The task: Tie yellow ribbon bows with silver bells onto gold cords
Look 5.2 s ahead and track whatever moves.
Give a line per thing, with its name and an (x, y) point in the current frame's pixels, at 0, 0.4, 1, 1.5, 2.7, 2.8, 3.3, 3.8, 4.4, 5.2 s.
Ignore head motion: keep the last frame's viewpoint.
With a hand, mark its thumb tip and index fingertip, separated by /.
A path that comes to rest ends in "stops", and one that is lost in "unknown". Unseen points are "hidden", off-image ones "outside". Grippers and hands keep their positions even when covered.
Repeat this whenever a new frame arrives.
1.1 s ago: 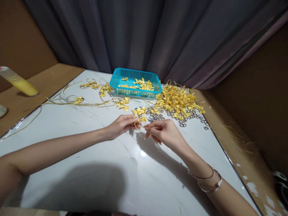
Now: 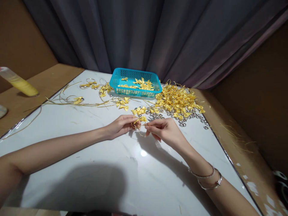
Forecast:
yellow ribbon bow with silver bell and gold cord: (140, 121) (140, 121) (140, 121) (140, 121) (140, 120) (140, 120) (140, 122) (141, 125) (142, 129) (142, 129)
left hand: (138, 119)/(139, 124) (138, 119)/(139, 124) (138, 119)/(138, 125) (138, 119)/(138, 124) (138, 119)/(138, 124) (138, 119)/(138, 124) (138, 121)/(137, 126) (140, 125)/(137, 131) (140, 128)/(138, 134) (140, 128)/(137, 135)
right hand: (147, 127)/(145, 132) (147, 127)/(145, 131) (146, 127)/(146, 132) (147, 126)/(146, 132) (147, 126)/(145, 131) (147, 126)/(144, 131) (150, 126)/(144, 129) (152, 130)/(145, 134) (149, 134)/(146, 139) (150, 136)/(145, 138)

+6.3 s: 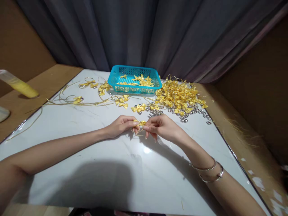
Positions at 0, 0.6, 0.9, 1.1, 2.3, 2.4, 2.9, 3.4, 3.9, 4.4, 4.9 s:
left hand: (139, 123)/(138, 130) (139, 123)/(139, 130) (139, 123)/(139, 130) (139, 123)/(139, 129) (139, 123)/(139, 130) (139, 122)/(139, 129) (140, 125)/(139, 132) (140, 129)/(138, 136) (140, 125)/(138, 132) stops
right hand: (143, 127)/(146, 134) (144, 127)/(146, 133) (144, 127)/(146, 133) (143, 128)/(147, 134) (142, 126)/(144, 133) (145, 127)/(145, 133) (146, 124)/(145, 121) (145, 127)/(143, 132) (142, 122)/(141, 126) (140, 121)/(142, 124) (148, 113)/(151, 121)

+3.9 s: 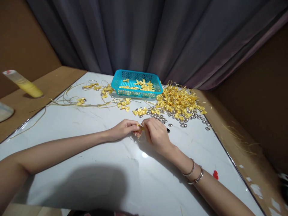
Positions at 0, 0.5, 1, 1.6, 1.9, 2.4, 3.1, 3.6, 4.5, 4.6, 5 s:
yellow ribbon bow with silver bell and gold cord: (140, 128) (140, 130) (143, 130) (144, 132) (144, 134) (143, 136) (144, 136) (144, 135) (145, 130) stops
left hand: (141, 128)/(139, 135) (142, 128)/(140, 135) (141, 130)/(140, 136) (144, 132)/(140, 138) (143, 134)/(140, 141) (143, 138)/(138, 145) (143, 135)/(142, 143) (143, 137)/(142, 143) (144, 131)/(142, 139) (144, 130)/(142, 138) (143, 128)/(143, 136)
right hand: (144, 126)/(142, 129) (142, 124)/(143, 127) (150, 117)/(153, 124) (181, 99)/(182, 110) (152, 127)/(150, 117) (144, 136)/(146, 138) (145, 137)/(146, 136) (145, 138)/(146, 136) (149, 135)/(148, 137) (145, 138)/(146, 144) (148, 136)/(146, 141)

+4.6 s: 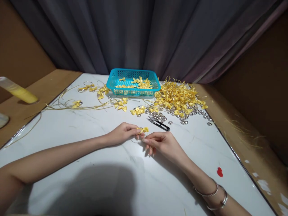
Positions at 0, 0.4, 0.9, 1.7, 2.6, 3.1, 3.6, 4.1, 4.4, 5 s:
right hand: (143, 139)/(144, 144) (146, 136)/(144, 142) (146, 138)/(141, 142) (145, 136)/(143, 143) (145, 134)/(143, 139) (145, 131)/(143, 135) (146, 133)/(143, 140) (146, 134)/(143, 140) (148, 134)/(142, 136) (146, 134)/(142, 136)

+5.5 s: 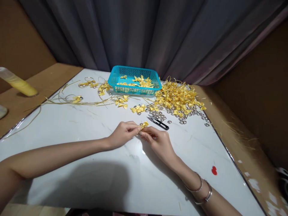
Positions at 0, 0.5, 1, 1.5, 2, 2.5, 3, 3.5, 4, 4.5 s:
yellow ribbon bow with silver bell and gold cord: (144, 125) (141, 133) (144, 136) (145, 137) (143, 137) (146, 138) (144, 142) (145, 133) stops
left hand: (141, 128)/(142, 136) (141, 133)/(134, 142) (142, 137)/(142, 144) (143, 138)/(145, 143) (142, 138)/(142, 145) (143, 139)/(144, 144) (142, 144)/(143, 150) (144, 135)/(142, 144) (144, 133)/(141, 144) (144, 135)/(138, 145)
right hand: (143, 133)/(141, 135) (143, 127)/(138, 116) (159, 100)/(169, 92) (159, 106)/(165, 104) (144, 138)/(147, 138) (151, 125)/(151, 129) (150, 105)/(150, 106) (150, 131)/(152, 139) (143, 140)/(140, 145) (142, 141)/(139, 145)

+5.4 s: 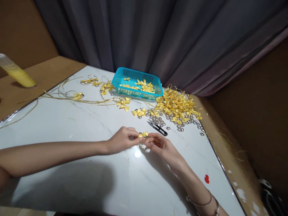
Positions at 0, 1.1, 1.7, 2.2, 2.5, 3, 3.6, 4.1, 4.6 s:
yellow ribbon bow with silver bell and gold cord: (143, 136) (137, 128) (138, 125) (140, 131) (141, 131) (138, 123) (139, 123) (139, 124) (139, 122)
left hand: (142, 138)/(136, 146) (137, 131)/(136, 137) (138, 127)/(130, 134) (138, 133)/(136, 140) (139, 134)/(139, 140) (139, 125)/(133, 132) (139, 124)/(134, 132) (139, 121)/(134, 131) (140, 123)/(137, 130)
right hand: (146, 143)/(147, 137) (137, 126)/(138, 131) (143, 130)/(146, 133) (140, 124)/(142, 128) (144, 124)/(146, 128) (140, 132)/(143, 134) (138, 129)/(135, 137) (137, 128)/(141, 142) (136, 128)/(139, 141)

